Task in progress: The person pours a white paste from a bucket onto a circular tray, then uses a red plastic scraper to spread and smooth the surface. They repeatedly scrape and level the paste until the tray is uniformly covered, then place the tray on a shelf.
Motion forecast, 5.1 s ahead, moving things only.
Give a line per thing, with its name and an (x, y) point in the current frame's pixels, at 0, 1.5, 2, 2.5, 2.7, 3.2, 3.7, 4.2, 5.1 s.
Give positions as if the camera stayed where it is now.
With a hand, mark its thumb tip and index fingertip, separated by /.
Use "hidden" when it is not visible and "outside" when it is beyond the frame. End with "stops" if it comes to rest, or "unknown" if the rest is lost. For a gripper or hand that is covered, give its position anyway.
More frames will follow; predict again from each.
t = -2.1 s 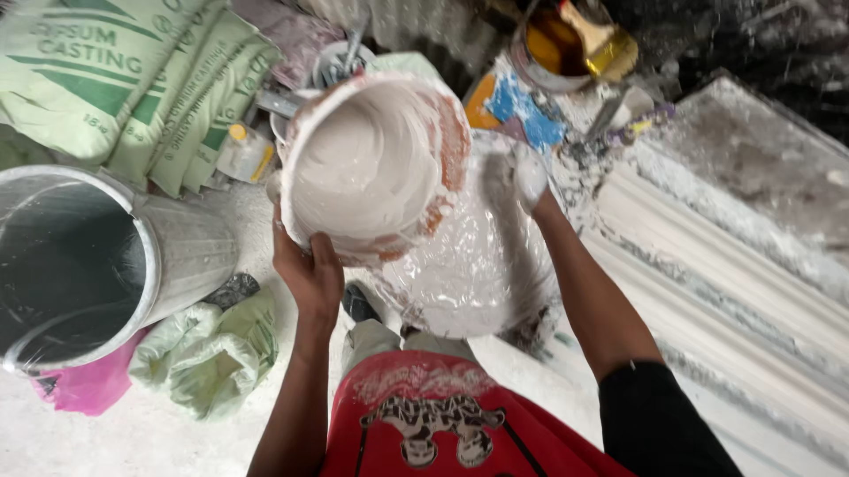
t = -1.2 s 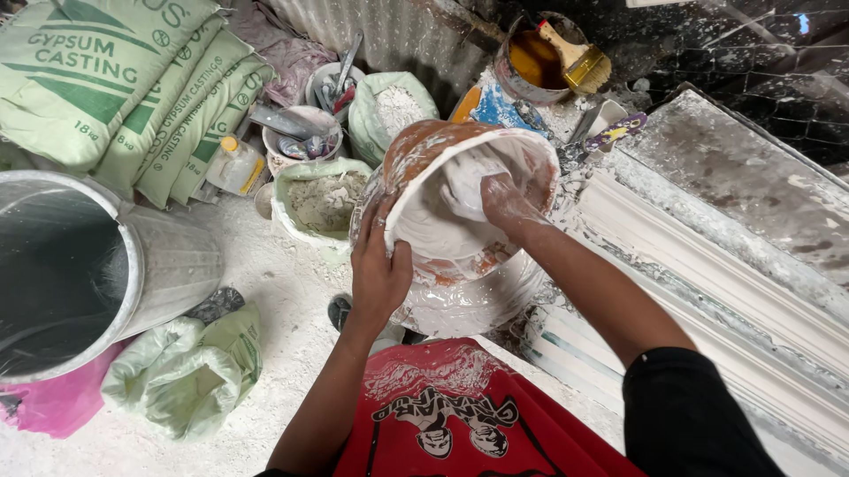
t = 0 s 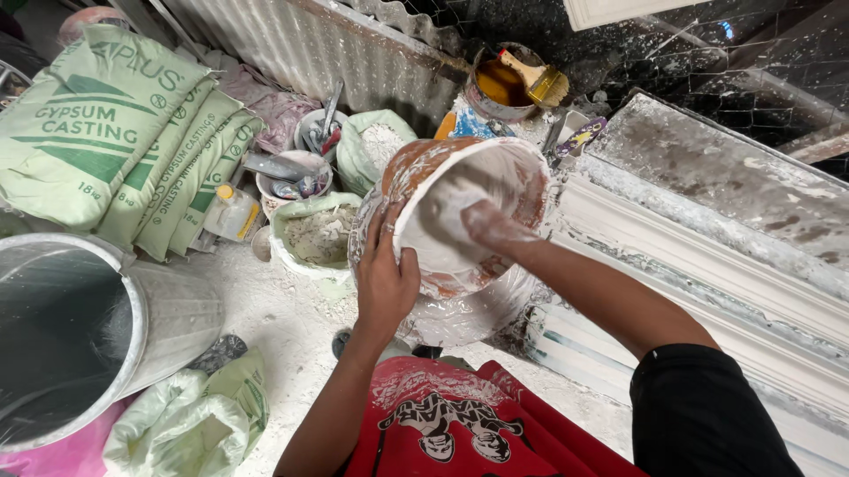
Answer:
orange plaster-coated bucket: (464, 215) (346, 155) (326, 179) (353, 153) (400, 148) (373, 123) (369, 117) (375, 120) (386, 120)
left hand: (404, 246)/(394, 199) (312, 225)/(276, 197) (296, 247)/(261, 222) (312, 217)/(278, 177) (343, 190)/(324, 151) (311, 143)/(315, 102) (309, 126)/(319, 85) (318, 137)/(338, 91) (326, 138)/(340, 94)
right hand: (440, 210)/(438, 192) (511, 178)/(491, 178) (436, 119)/(420, 116) (451, 168)/(446, 153) (403, 149)/(398, 126) (373, 132)/(369, 112) (340, 134)/(342, 121) (353, 146)/(354, 146) (386, 139)/(373, 146)

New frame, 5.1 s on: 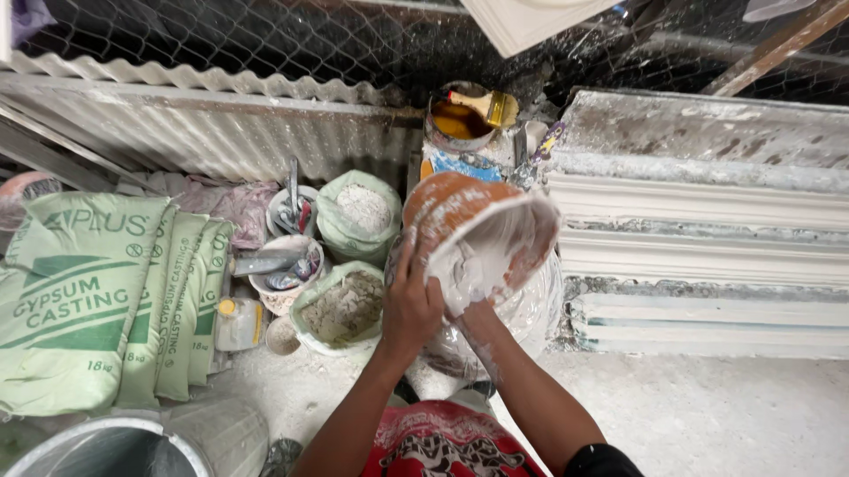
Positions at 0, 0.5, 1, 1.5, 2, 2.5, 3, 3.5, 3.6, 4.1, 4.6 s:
orange plaster-coated bucket: (478, 242) (373, 217) (381, 234) (456, 242) (454, 232) (375, 192) (325, 221) (347, 182) (356, 187) (363, 198) (365, 201)
left hand: (427, 277)/(427, 235) (332, 254)/(309, 228) (337, 272)/(312, 243) (385, 254)/(380, 220) (389, 243)/(388, 203) (326, 231)/(302, 210) (288, 248)/(268, 229) (324, 184)/(303, 184) (333, 184)/(313, 184) (355, 174)/(327, 175) (464, 169)/(462, 162)
right hand: (445, 239)/(438, 251) (510, 224)/(508, 238) (508, 211)/(489, 225) (415, 262)/(386, 262) (432, 292)/(443, 259) (466, 200)/(458, 223) (456, 174)/(451, 188) (480, 230)/(472, 238) (481, 234)/(473, 245) (501, 239)/(492, 251) (537, 250)/(527, 265)

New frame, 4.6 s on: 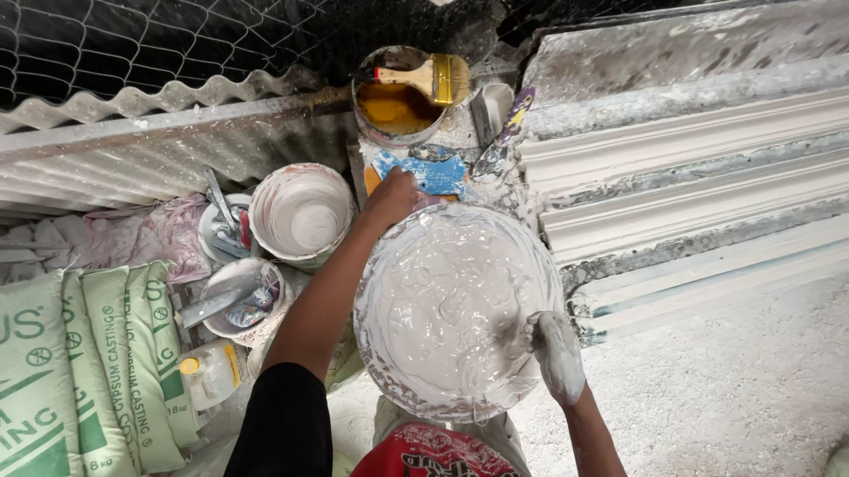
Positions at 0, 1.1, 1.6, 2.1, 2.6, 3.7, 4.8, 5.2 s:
round tray mold: (458, 311) (458, 311) (458, 311) (458, 311) (468, 309) (474, 321) (475, 321) (479, 332)
dark red plastic scraper: (424, 200) (279, 355) (389, 268) (393, 303) (402, 308) (427, 360) (410, 349) (423, 377)
left hand: (424, 197)/(418, 185) (302, 418)/(282, 392) (393, 344)/(396, 310) (391, 363)/(411, 333) (415, 380)/(432, 344) (464, 452)/(467, 413) (441, 420)/(448, 386) (457, 457)/(459, 421)
right hand: (546, 313)/(536, 332) (563, 338)/(552, 343) (573, 378)/(571, 377) (562, 391)/(558, 398) (563, 409)/(560, 414) (544, 463)/(539, 464) (583, 411)/(581, 411) (562, 467)/(554, 468)

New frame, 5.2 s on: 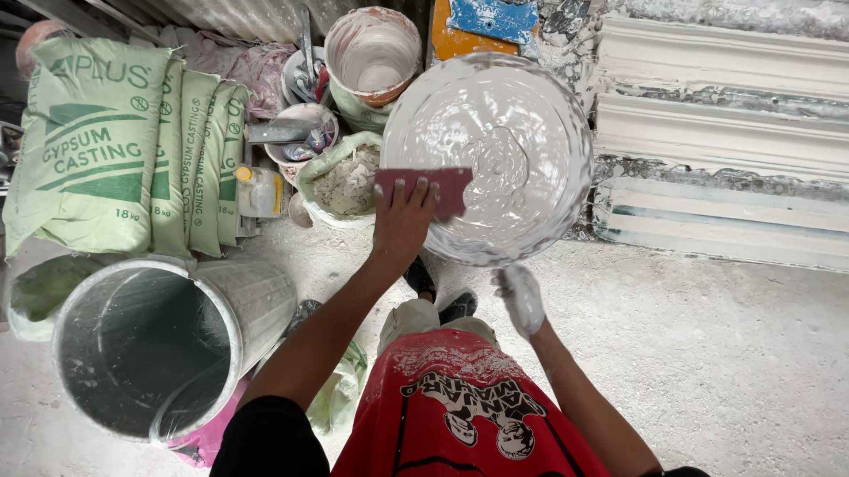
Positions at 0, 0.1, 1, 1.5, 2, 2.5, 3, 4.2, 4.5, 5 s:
dark red plastic scraper: (423, 192) (423, 166) (421, 191) (420, 191) (455, 220) (434, 205) (456, 200) (346, 113) stops
left hand: (420, 214)/(432, 182) (418, 192)/(430, 156) (421, 219)/(431, 180) (426, 218)/(431, 184) (459, 253)/(461, 216) (436, 228)/(441, 195) (451, 206)/(472, 193) (356, 132)/(361, 133) (357, 133)/(360, 131) (358, 137)/(363, 139)
right hand: (511, 264)/(505, 269) (537, 247)/(530, 255) (516, 259)/(515, 270) (514, 261)/(509, 271) (519, 270)/(512, 274) (531, 288)/(519, 299) (511, 183)/(466, 193) (444, 161)/(483, 135) (417, 145)/(451, 113) (413, 143)/(450, 113)

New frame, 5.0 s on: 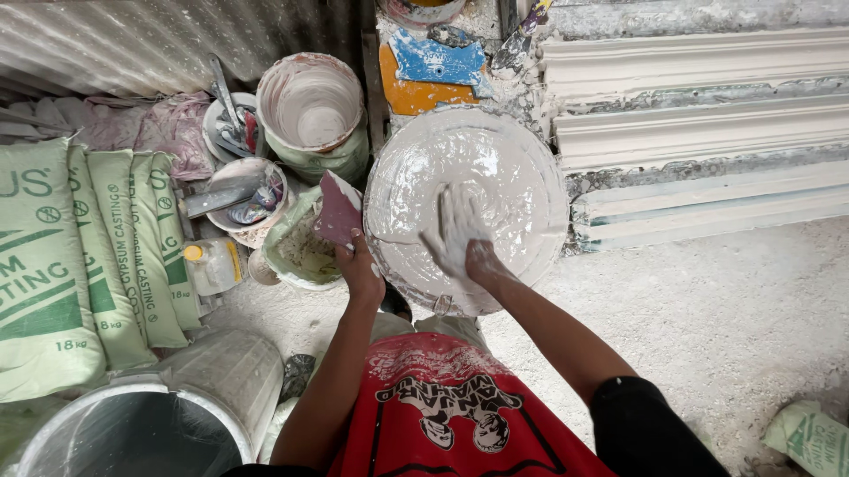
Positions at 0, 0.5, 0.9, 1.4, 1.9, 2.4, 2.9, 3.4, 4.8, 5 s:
dark red plastic scraper: (338, 209) (339, 209) (337, 208) (337, 209) (336, 211) (330, 219) (409, 236) (433, 253) (419, 250) (443, 311)
left hand: (355, 230)/(358, 228) (355, 229)/(357, 227) (354, 228)/(357, 225) (354, 228)/(357, 227) (350, 227)/(354, 227) (337, 237)/(343, 235) (385, 261)/(394, 235) (414, 298)/(413, 269) (413, 271)/(424, 238) (434, 337)/(445, 305)
right hand: (420, 230)/(446, 188) (431, 216)/(456, 179) (417, 266)/(439, 223) (420, 273)/(434, 224) (490, 172)/(479, 178) (520, 206)/(517, 225) (550, 288)/(548, 292) (551, 295)/(549, 300) stops

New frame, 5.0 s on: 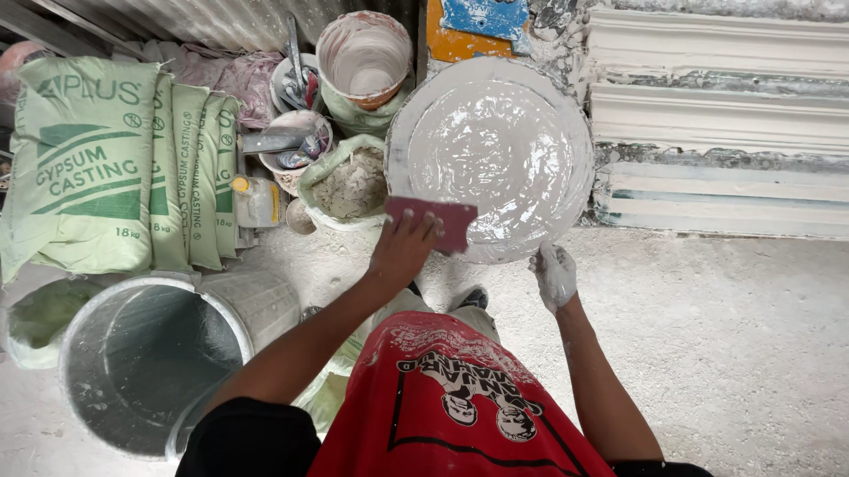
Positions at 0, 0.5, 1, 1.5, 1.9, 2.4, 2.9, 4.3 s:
dark red plastic scraper: (431, 224) (446, 183) (435, 217) (438, 228) (446, 184) (409, 227) (434, 201) (433, 153)
left hand: (419, 247)/(434, 218) (427, 221)/(429, 192) (436, 239)/(438, 208) (439, 253)/(442, 223) (433, 212)/(448, 183) (390, 253)/(414, 228) (427, 224)/(443, 196) (422, 173)/(449, 144)
right hand: (543, 240)/(541, 248) (528, 255)/(522, 259) (537, 248)/(531, 253) (550, 241)/(547, 252) (551, 242)/(544, 248) (540, 248)/(534, 263) (553, 244)/(548, 253) (525, 258)/(517, 269)

